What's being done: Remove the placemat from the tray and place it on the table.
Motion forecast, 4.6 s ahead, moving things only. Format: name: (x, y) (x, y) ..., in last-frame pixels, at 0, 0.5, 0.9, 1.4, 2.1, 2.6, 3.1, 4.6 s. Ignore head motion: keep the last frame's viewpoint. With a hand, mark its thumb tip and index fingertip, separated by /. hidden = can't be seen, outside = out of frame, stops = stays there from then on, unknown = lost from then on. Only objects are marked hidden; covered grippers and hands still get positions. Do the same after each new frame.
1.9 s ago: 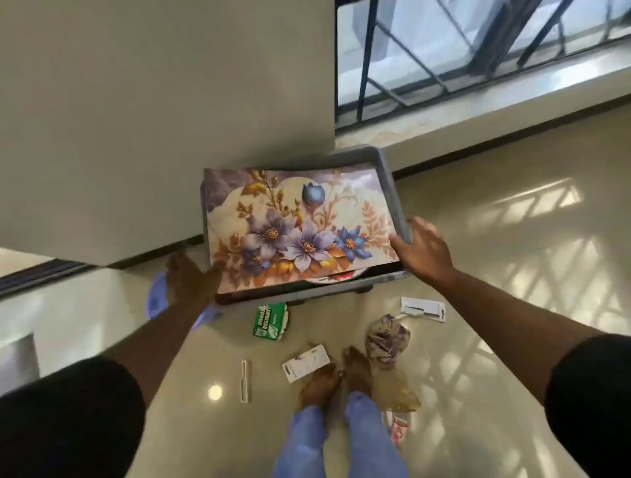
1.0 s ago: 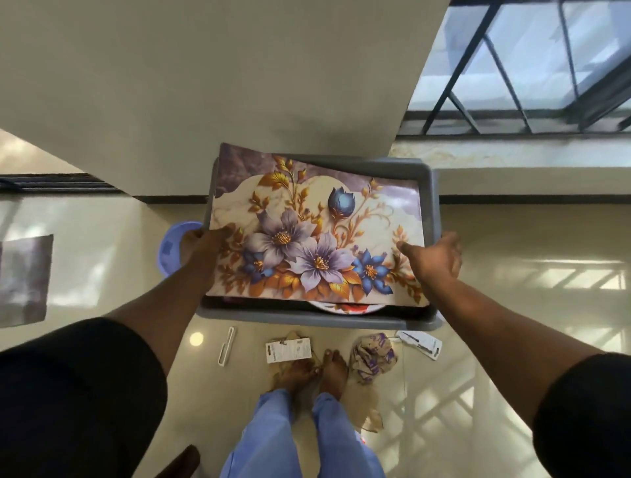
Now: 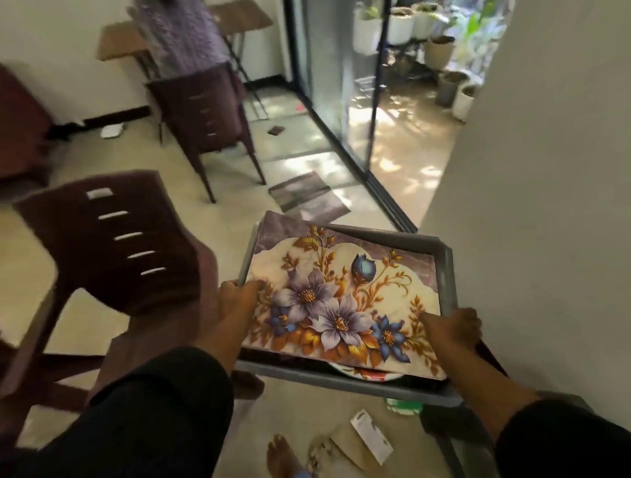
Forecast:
gray plastic tray: (347, 311) (166, 308) (80, 361) (107, 361) (138, 356) (153, 354) (130, 363) (130, 363)
floral placemat: (341, 299) (153, 301) (60, 362) (98, 365) (130, 360) (147, 356) (132, 354) outside
left hand: (266, 278)/(250, 289) (44, 337)/(48, 368) outside (44, 449)/(65, 470) (112, 420)/(127, 436) (128, 409)/(144, 432) (126, 400)/(120, 420) outside
right hand: (418, 316)/(456, 323) (229, 252)/(260, 247) (120, 267)/(144, 256) (112, 290)/(127, 278) (145, 301)/(154, 290) (162, 298)/(167, 289) (148, 316)/(137, 306) (32, 442)/(2, 441)

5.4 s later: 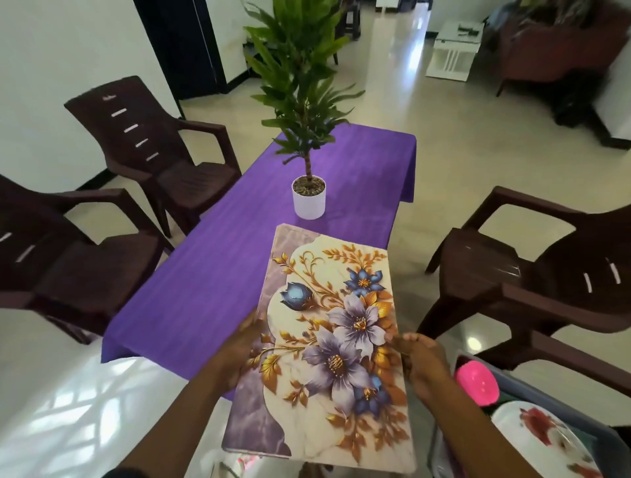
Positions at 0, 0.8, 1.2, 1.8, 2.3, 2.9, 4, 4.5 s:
floral placemat: (327, 345) (349, 331) (362, 324) (342, 327) (326, 324) (330, 324) (331, 330) (330, 331)
floral placemat: hidden (226, 312) (181, 280) (209, 283) (220, 297) (228, 298) (231, 300) (231, 302)
left hand: (265, 308)/(268, 306) (184, 313)/(189, 309) (131, 288)/(135, 283) (156, 279)/(167, 273) (164, 286)/(174, 281) (180, 289)/(191, 286) stops
right hand: (383, 341)/(398, 341) (395, 332)/(397, 323) (399, 324)/(403, 318) (370, 326)/(375, 326) (346, 321)/(356, 324) (353, 322)/(366, 316) (350, 326)/(353, 322) (347, 327)/(348, 327)

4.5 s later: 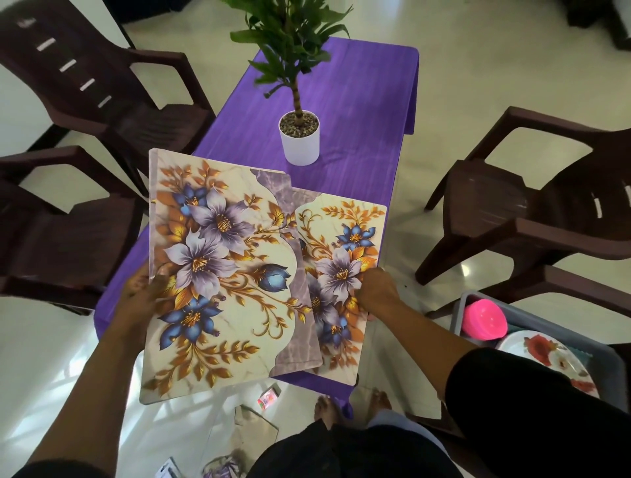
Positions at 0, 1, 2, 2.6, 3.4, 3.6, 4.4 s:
floral placemat: (333, 281) (341, 279) (354, 181) stops
floral placemat: (229, 274) (250, 270) (375, 199) (446, 140) (438, 89) (419, 82) (361, 95)
floral placemat: hidden hidden hidden (364, 185) (371, 112) (364, 121) (382, 72)
left hand: (166, 270)/(180, 265) (188, 255)/(200, 254) (334, 206)/(328, 188) (332, 160)/(328, 137) (345, 72)/(356, 55) (335, 82)/(341, 66) (371, 85)/(368, 49)
right hand: (357, 284)/(357, 282) (361, 264)/(371, 256) (414, 195)/(409, 192) (498, 126)/(494, 118) (439, 40)/(424, 38) (406, 38)/(391, 46) (348, 68)/(327, 71)

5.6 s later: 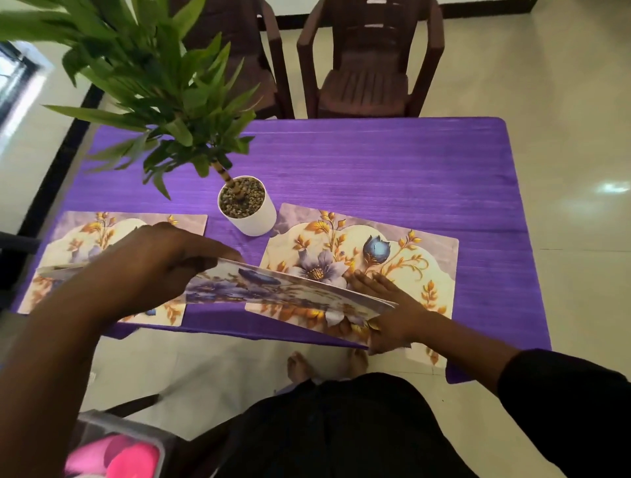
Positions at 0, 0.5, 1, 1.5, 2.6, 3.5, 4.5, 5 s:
floral placemat: (355, 281) (358, 281) (365, 281) (361, 279) (362, 280) (362, 282) (343, 287) (343, 287)
floral placemat: (237, 284) (240, 284) (240, 285) (244, 282) (239, 271) (235, 261) (600, 194) (583, 185)
left hand: (203, 262)/(239, 252) (207, 265)/(243, 254) (213, 261)/(245, 250) (218, 260)/(250, 252) (212, 241)/(241, 233) (216, 230)/(249, 221) (546, 185)/(559, 167) (536, 178)/(527, 161)
right hand: (361, 346)/(338, 305) (380, 352)/(349, 298) (387, 354)/(357, 301) (377, 353)/(354, 297) (377, 349)/(355, 298) (375, 355)/(364, 300) outside outside

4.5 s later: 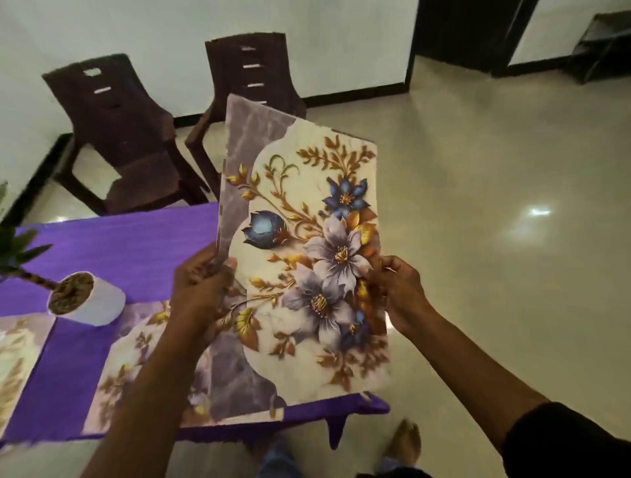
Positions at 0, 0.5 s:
floral placemat: (301, 261) (341, 246)
left hand: (236, 264)/(242, 249) (260, 254)/(258, 240)
right hand: (359, 271)/(368, 267) (390, 230)/(385, 226)

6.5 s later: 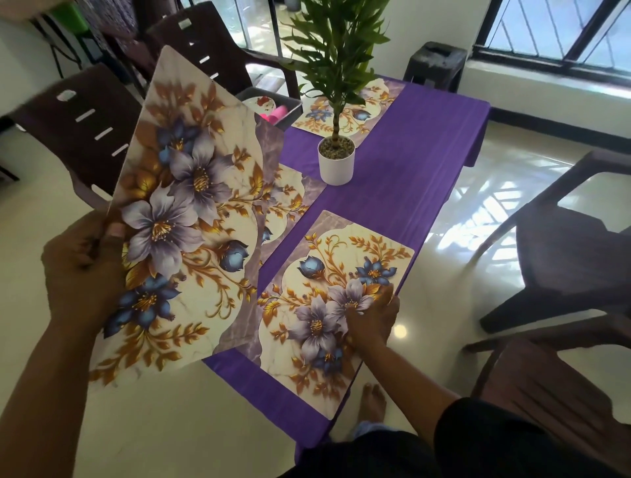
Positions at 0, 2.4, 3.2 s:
floral placemat: (325, 306) (343, 291) (353, 272)
floral placemat: (182, 222) (454, 183) (462, 159)
left hand: (119, 225)/(125, 226) (398, 326)/(377, 294) (393, 197)/(377, 190)
right hand: (349, 304)/(388, 288) (499, 198)/(492, 194) (499, 130)/(494, 134)

